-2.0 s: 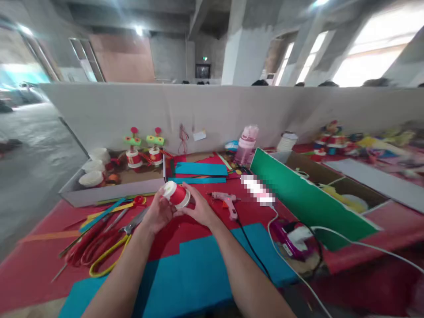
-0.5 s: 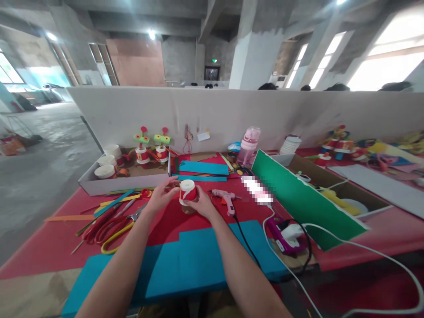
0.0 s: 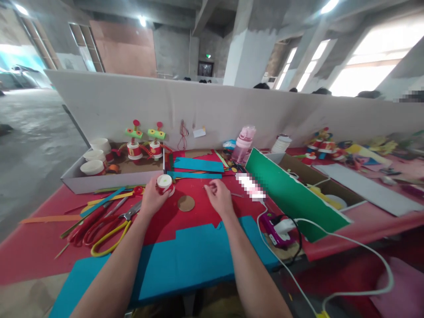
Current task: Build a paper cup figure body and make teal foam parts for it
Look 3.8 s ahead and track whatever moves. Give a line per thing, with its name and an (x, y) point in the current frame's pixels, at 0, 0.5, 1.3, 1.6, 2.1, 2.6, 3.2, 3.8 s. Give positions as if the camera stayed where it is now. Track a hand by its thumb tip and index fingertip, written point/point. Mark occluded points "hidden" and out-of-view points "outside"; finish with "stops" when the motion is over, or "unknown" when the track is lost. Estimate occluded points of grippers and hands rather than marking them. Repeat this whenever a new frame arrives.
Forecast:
pink hot glue gun: (219, 187) (217, 191) (199, 193) (199, 192) (199, 192) (201, 193) (202, 195) (201, 198)
left hand: (171, 190)/(165, 176) (175, 208)/(184, 208) (173, 211)/(183, 212) stops
right hand: (205, 188)/(208, 186) (220, 200)/(223, 196) (202, 198)/(205, 199) (202, 198)/(205, 199) (203, 198)/(206, 198) (204, 198)/(207, 198) (206, 201)/(208, 202) (206, 203)/(208, 204)

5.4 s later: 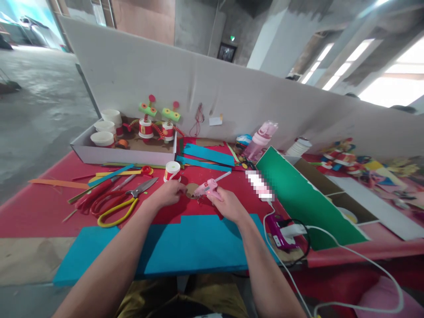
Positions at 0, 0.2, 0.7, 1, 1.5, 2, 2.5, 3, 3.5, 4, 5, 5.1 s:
pink hot glue gun: (208, 188) (206, 187) (201, 185) (204, 185) (204, 185) (204, 185) (202, 182) (201, 181) (201, 180) (202, 177) (205, 177) (204, 176)
left hand: (176, 194)/(185, 197) (175, 194)/(184, 196) (173, 193)/(181, 194) (169, 196)/(173, 201) (193, 223)/(205, 205) (193, 224)/(205, 210) (193, 224)/(203, 212) (193, 222)/(202, 212) stops
right hand: (208, 194)/(207, 191) (206, 194)/(205, 191) (202, 193)/(202, 190) (204, 191)/(204, 188) (205, 191)/(204, 189) (204, 191)/(205, 190) (203, 189)/(204, 188) (202, 187)/(203, 186) (201, 185)/(202, 186) (202, 183)/(203, 185) (205, 182)/(207, 183) (206, 182)/(207, 182)

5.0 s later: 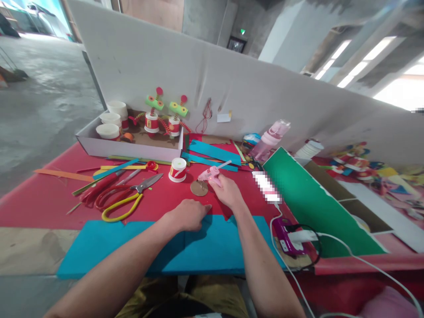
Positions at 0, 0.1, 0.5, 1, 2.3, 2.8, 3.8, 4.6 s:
pink hot glue gun: (211, 175) (211, 174) (214, 173) (212, 174) (217, 175) (217, 175) (222, 178) (221, 179)
left hand: (198, 221)/(207, 212) (198, 219)/(205, 213) (187, 201)/(194, 197) (189, 201)/(196, 196) stops
right hand: (211, 181)/(213, 181) (212, 181)/(214, 180) (214, 179)/(216, 180) (213, 179)/(214, 180) (215, 180)/(217, 181) (217, 180)/(219, 182) (222, 184)/(224, 186) (220, 184)/(221, 185)

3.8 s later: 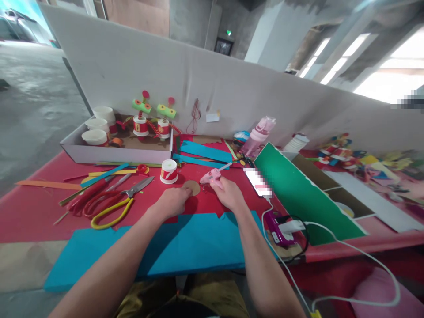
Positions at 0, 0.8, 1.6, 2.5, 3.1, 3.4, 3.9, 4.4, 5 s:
red and white paper cup: (169, 172) (169, 172) (169, 172) (176, 167) (195, 178) (195, 179) stops
pink hot glue gun: (213, 177) (211, 177) (232, 183) stops
left hand: (182, 199)/(189, 195) (181, 199)/(189, 196) (182, 198)/(189, 198) (184, 172)/(176, 159) (199, 184)/(197, 168) (199, 185)/(197, 169) (199, 185)/(196, 170) (197, 186)/(197, 168) (192, 178)/(189, 158)
right hand: (212, 182)/(215, 184) (210, 182)/(212, 184) (233, 182)/(234, 192) (220, 172)/(212, 174) (223, 172)/(215, 173) (221, 172)/(214, 173) (220, 172)/(213, 174) (207, 172)/(200, 167) (201, 174)/(196, 165)

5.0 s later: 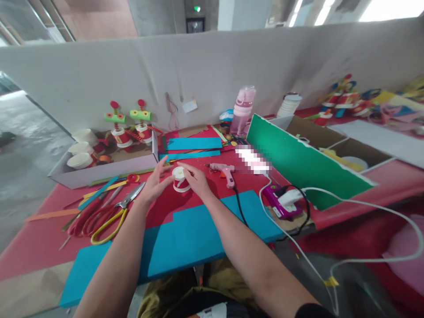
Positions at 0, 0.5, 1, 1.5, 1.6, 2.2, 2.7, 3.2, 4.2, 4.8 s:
left hand: (174, 176)/(169, 157) (175, 186)/(177, 173) (176, 187)/(179, 174) (176, 187)/(178, 174) (177, 187)/(179, 174) (165, 181)/(177, 172) (173, 179)/(183, 179) (172, 178)/(183, 177) (172, 180)/(183, 177) (182, 184)/(172, 163)
right hand: (184, 170)/(177, 163) (183, 170)/(176, 166) (183, 170)/(176, 167) (184, 170)/(177, 168) (183, 170)/(177, 168) (172, 182)/(177, 167) (178, 183)/(176, 166) (182, 171)/(175, 168) (181, 170)/(175, 167) (201, 160)/(191, 159)

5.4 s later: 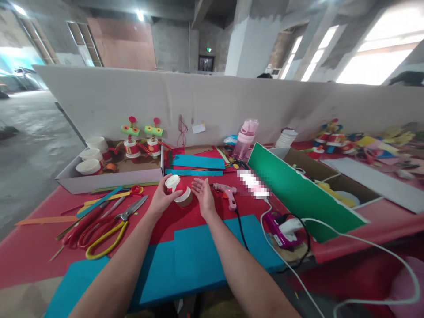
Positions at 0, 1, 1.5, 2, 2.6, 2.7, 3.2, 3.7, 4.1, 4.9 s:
red and white paper cup: (178, 189) (178, 190) (171, 184) (175, 186) (182, 186) (183, 185) (170, 185) (171, 190) (182, 191) (181, 194)
round cardboard disc: hidden hidden (183, 185) (186, 187) (189, 188) (189, 187) (172, 184) (172, 189) (183, 189) (183, 182)
left hand: (182, 190)/(174, 175) (184, 194)/(177, 177) (170, 182)/(171, 178) (172, 184)/(173, 179) (179, 185)/(177, 178) (182, 187)/(175, 176) (172, 184)/(169, 176) (173, 190)/(170, 172) (176, 189)/(173, 173) (182, 204)/(181, 180)
right hand: (208, 178)/(195, 179) (197, 189)/(192, 184) (180, 193)/(185, 179) (177, 197)/(187, 174) (182, 193)/(190, 176) (184, 193)/(190, 176) (178, 192)/(187, 172) (180, 192)/(180, 177) (185, 187)/(183, 182) (197, 181)/(184, 186)

